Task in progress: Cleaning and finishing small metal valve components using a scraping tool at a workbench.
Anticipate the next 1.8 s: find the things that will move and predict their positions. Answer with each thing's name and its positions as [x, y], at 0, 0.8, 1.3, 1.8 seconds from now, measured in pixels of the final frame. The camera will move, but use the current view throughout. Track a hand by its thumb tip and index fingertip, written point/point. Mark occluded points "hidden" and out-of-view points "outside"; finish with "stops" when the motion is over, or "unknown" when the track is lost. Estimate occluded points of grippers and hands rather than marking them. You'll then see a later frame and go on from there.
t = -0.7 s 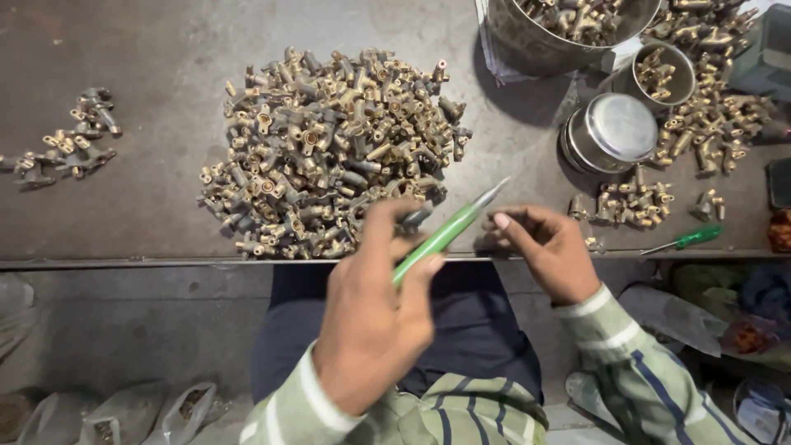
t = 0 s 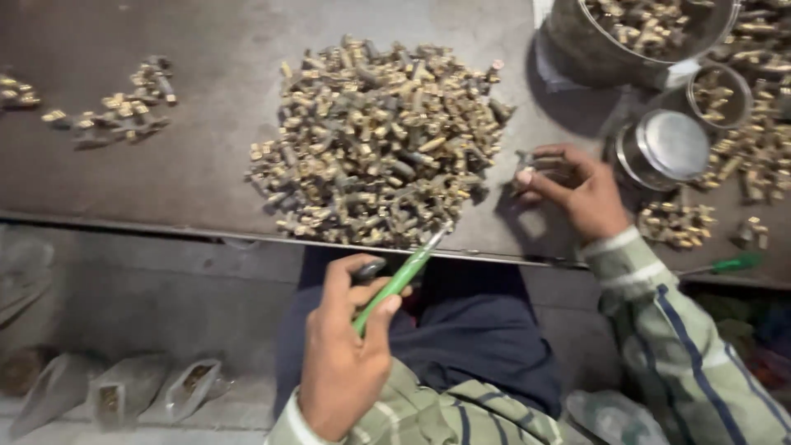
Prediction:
green-handled scraping tool: [400, 279] [458, 335] [410, 329] [452, 346]
small brass valve component: [524, 174] [493, 297] [445, 292] [481, 303]
dark shiny metal piece: [368, 269] [419, 323] [376, 323] [410, 328]
thin metal pick: hidden hidden [544, 284] [488, 285]
left hand: [389, 297]/[374, 263] [431, 358]/[424, 313] [400, 349]/[385, 317] [431, 363]/[417, 325]
right hand: [521, 185]/[526, 164] [514, 310]/[489, 283] [559, 285]/[555, 262] [500, 298]/[480, 270]

